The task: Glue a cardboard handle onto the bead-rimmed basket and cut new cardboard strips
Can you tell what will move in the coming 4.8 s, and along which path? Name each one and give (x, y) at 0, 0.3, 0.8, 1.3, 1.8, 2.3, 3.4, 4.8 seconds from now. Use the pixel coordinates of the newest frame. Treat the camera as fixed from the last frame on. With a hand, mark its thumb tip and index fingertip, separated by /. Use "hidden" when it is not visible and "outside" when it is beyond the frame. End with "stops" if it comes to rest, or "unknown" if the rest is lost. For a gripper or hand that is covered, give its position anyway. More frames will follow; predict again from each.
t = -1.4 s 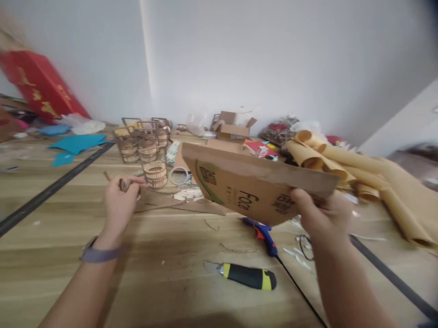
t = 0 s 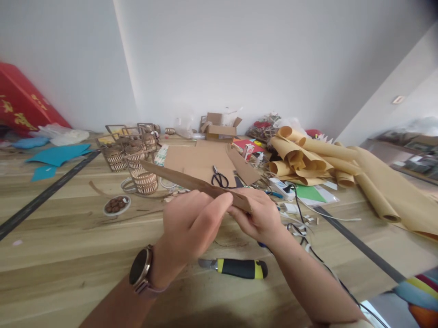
printed cardboard sheet: (198, 184) (194, 188) (187, 194) (180, 214) (191, 206) (187, 216) (188, 216) (193, 213)
brown packing tape scrap: hidden hidden (184, 224) (154, 294) (146, 300) (145, 299) (140, 301) (161, 296)
left hand: (222, 203)/(233, 200) (214, 210)/(231, 209) (202, 211)/(205, 216) (184, 239)/(171, 260) (169, 260)/(170, 271) (170, 248)/(174, 267) (167, 260)/(159, 277) (173, 256)/(169, 260)
right hand: (227, 204)/(219, 203) (222, 207)/(211, 201) (209, 211)/(197, 204) (192, 230)/(180, 226) (177, 250)/(177, 244) (183, 241)/(171, 239) (181, 245)/(173, 243) (184, 242)/(175, 239)

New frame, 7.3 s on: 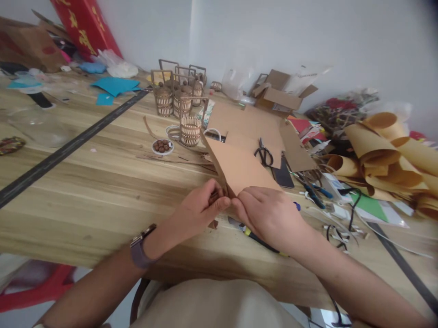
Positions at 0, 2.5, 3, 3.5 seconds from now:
printed cardboard sheet: (243, 173) (233, 184) stops
left hand: (234, 197)/(218, 203) (224, 211)/(244, 229) (232, 246)/(226, 243) (228, 227)/(222, 212)
right hand: (233, 198)/(241, 212) (298, 300)/(284, 320) unknown

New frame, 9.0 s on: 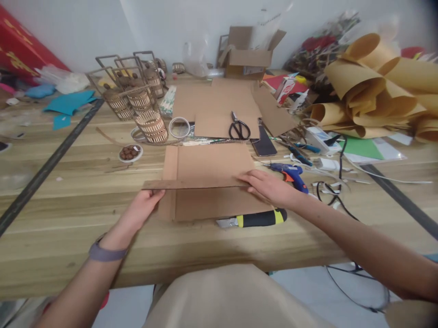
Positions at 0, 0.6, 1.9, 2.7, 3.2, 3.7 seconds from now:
long cardboard strip: (197, 183) (219, 194) (216, 199) stops
left hand: (165, 190)/(162, 192) (193, 217)/(197, 195) (173, 214)/(181, 205) (165, 211)/(174, 209) (164, 212)/(177, 209) (165, 211)/(179, 211)
right hand: (247, 187)/(236, 179) (262, 203)/(262, 188) (261, 200)/(253, 195) (262, 200)/(255, 197) (267, 199)/(258, 197) (267, 201)/(261, 200)

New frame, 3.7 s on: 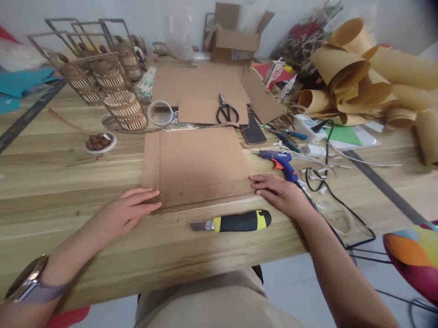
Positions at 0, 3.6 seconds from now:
long cardboard strip: (204, 193) (213, 191)
left hand: (145, 208)/(162, 207) (193, 196)/(216, 189)

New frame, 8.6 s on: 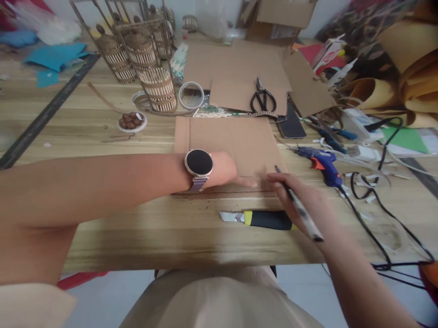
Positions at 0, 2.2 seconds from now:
black and white pen: (298, 205) (208, 207)
right hand: (278, 186)/(269, 179) (187, 198)/(188, 201)

